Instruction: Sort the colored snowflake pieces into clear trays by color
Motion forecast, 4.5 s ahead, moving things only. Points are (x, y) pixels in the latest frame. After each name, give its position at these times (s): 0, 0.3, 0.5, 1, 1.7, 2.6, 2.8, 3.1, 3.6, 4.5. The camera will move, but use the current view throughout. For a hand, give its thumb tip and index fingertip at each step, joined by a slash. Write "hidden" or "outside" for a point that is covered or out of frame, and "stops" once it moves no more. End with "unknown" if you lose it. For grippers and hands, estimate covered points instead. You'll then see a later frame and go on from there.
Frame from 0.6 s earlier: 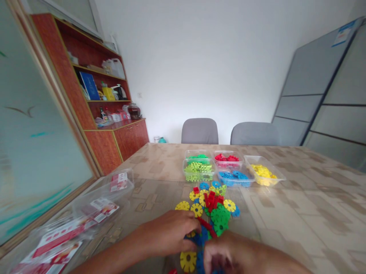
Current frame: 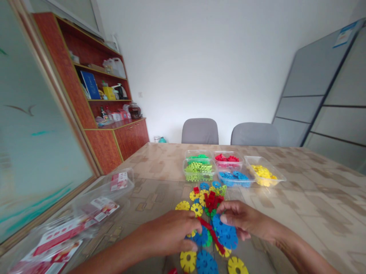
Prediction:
bunch of blue snowflake discs: (225, 232) (225, 224) (229, 208) (235, 174) hidden hidden hidden hidden hidden hidden
blue snowflake pieces: hidden hidden hidden hidden hidden hidden hidden hidden (187, 201) (185, 219)
blue snowflake discs: hidden hidden hidden hidden hidden hidden hidden hidden (217, 199) (240, 214)
left hand: (198, 257)/(198, 242) (199, 257)/(200, 241) (197, 260)/(201, 242) (198, 259)/(201, 242) (198, 227)/(205, 216) (204, 201)/(206, 188) (196, 195)/(203, 191) (194, 196)/(203, 194) (184, 203)/(197, 201) (191, 216)/(198, 219)
right hand: (220, 218)/(220, 218) (221, 211)/(221, 213) (225, 194)/(227, 196) (244, 166)/(242, 166) (227, 208)/(215, 207) (218, 193)/(215, 198) (223, 196)/(216, 195) (223, 197)/(215, 197) (220, 205)/(215, 197) (243, 215)/(234, 209)

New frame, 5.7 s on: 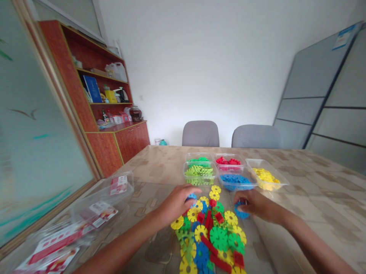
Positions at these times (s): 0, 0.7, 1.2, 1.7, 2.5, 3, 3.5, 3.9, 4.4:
blue snowflake pieces: (192, 201) (204, 205) (200, 214) (200, 213) (211, 212) (231, 176) hidden hidden hidden
blue snowflake discs: (242, 209) (240, 212) (240, 210) (227, 209) (214, 213) (233, 177) hidden hidden hidden
yellow snowflake discs: hidden hidden hidden hidden hidden (173, 223) (173, 223) (172, 224) (175, 214)
yellow snowflake discs: hidden hidden hidden hidden hidden (229, 219) (229, 219) (229, 219) (223, 212)
left hand: (194, 202)/(204, 197) (203, 203)/(210, 201) (194, 221)/(207, 206) (198, 221)/(199, 211) (210, 216)/(206, 205) (186, 183)/(188, 181) (189, 208)/(194, 204) (173, 227)/(180, 211) (171, 221)/(182, 213)
right hand: (240, 209)/(237, 209) (243, 211)/(237, 211) (243, 208)/(238, 210) (229, 209)/(227, 210) (215, 210)/(212, 208) unknown

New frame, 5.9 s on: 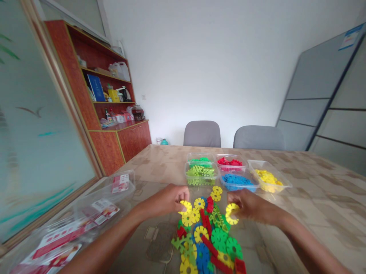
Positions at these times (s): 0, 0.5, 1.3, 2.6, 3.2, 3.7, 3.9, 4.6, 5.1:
yellow snowflake discs: (185, 208) (206, 215) hidden hidden hidden hidden hidden hidden hidden
yellow snowflake discs: (232, 214) (213, 206) hidden hidden hidden hidden hidden hidden hidden
yellow snowflake pieces: hidden hidden (199, 203) (196, 213) (184, 219) (187, 221) (195, 211) (205, 212) (254, 169)
yellow snowflake pieces: (216, 193) (216, 193) (216, 193) (220, 204) (217, 207) (224, 206) (218, 203) (211, 212) (257, 170)
left hand: (185, 211)/(186, 205) (209, 219)/(199, 209) (195, 194)/(194, 197) (193, 220)/(202, 211) (180, 220)/(185, 219) (185, 224)/(186, 213) (197, 212)/(192, 209) (210, 219)/(199, 211) (204, 212)/(203, 208)
right hand: (233, 217)/(235, 212) (209, 217)/(210, 207) (283, 175)/(277, 171) (229, 208)/(222, 205) (221, 209)/(215, 207) (222, 208)/(226, 205) (215, 204)/(221, 203) (210, 214)/(215, 209) (255, 171)/(258, 169)

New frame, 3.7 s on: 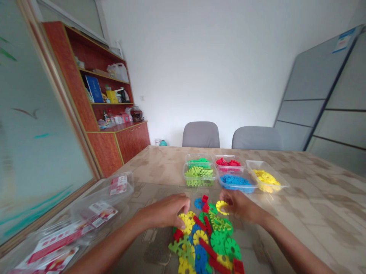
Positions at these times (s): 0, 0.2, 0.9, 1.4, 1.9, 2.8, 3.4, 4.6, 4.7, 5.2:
yellow snowflake pieces: (185, 222) (193, 212) (203, 213) (251, 170) hidden hidden hidden hidden hidden hidden
yellow snowflake pieces: (222, 207) (216, 204) (209, 213) (255, 171) hidden hidden hidden hidden hidden hidden
bunch of red connector sticks: hidden hidden hidden (207, 249) (207, 249) (207, 247) (214, 260) (209, 270) (213, 252) (211, 203)
red connector sticks: hidden hidden hidden (200, 223) (200, 223) (197, 221) (181, 216) (203, 216) (202, 210) (203, 207)
left hand: (183, 226)/(184, 215) (195, 213)/(191, 210) (208, 220)/(197, 212) (203, 213)/(201, 209) (193, 216)/(194, 215) (187, 232)/(191, 228) (178, 220)/(184, 219) (202, 222)/(204, 218) (202, 218)/(207, 212) (209, 217)/(207, 216)
right hand: (221, 208)/(225, 205) (213, 205)/(220, 203) (208, 215)/(213, 210) (252, 171)/(255, 170) (260, 173)/(257, 171) (213, 258)/(209, 244) outside/(212, 263) (220, 273)/outside (223, 258)/(218, 260) (211, 213)/(210, 209)

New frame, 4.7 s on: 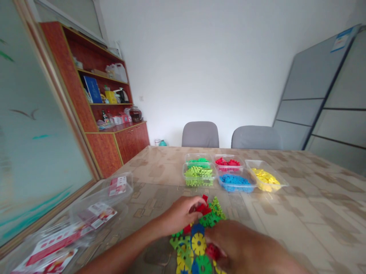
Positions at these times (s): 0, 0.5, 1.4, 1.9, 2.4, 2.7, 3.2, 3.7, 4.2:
bunch of red connector sticks: (212, 251) (210, 203) (214, 199) (224, 160) hidden hidden hidden hidden hidden
red connector sticks: (202, 209) (203, 206) (206, 202) (222, 161) hidden hidden hidden hidden hidden
red cube connector: hidden hidden hidden (183, 204) (183, 204) (188, 206) (190, 207) (189, 203) (198, 201)
red cube connectors: (239, 266) (239, 266) (239, 266) (239, 266) (239, 266) (238, 268) (224, 219) (203, 205) (202, 199)
left hand: (201, 218)/(206, 212) (209, 216)/(207, 216) (199, 215)/(199, 188) (191, 199)/(195, 186) (177, 205)/(181, 194) (180, 215)/(186, 209) (183, 216)/(194, 203) (182, 205)/(193, 200) (197, 210)/(197, 187)
right hand: (223, 257)/(217, 259) (211, 213)/(210, 209) (211, 201)/(212, 200) (225, 154)/(225, 151) (237, 175)/(233, 177) (247, 272)/(219, 233) (227, 222)/(219, 229) (205, 216)/(199, 207) (201, 204)/(201, 200)

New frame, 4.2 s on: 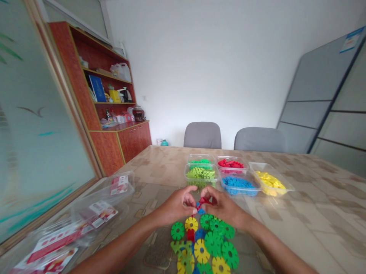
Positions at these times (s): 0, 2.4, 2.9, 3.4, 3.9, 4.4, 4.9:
small red connector pieces: (190, 235) (190, 221) (187, 207) (186, 205) (190, 204) (189, 196) (195, 211)
red connector piece: hidden hidden hidden (206, 264) (232, 162) hidden hidden
left hand: (199, 213)/(199, 189) (190, 232)/(197, 231) (185, 212)/(197, 217) (186, 211)/(196, 213) (190, 212)/(199, 212) (194, 202)/(199, 199) (199, 219)/(206, 210)

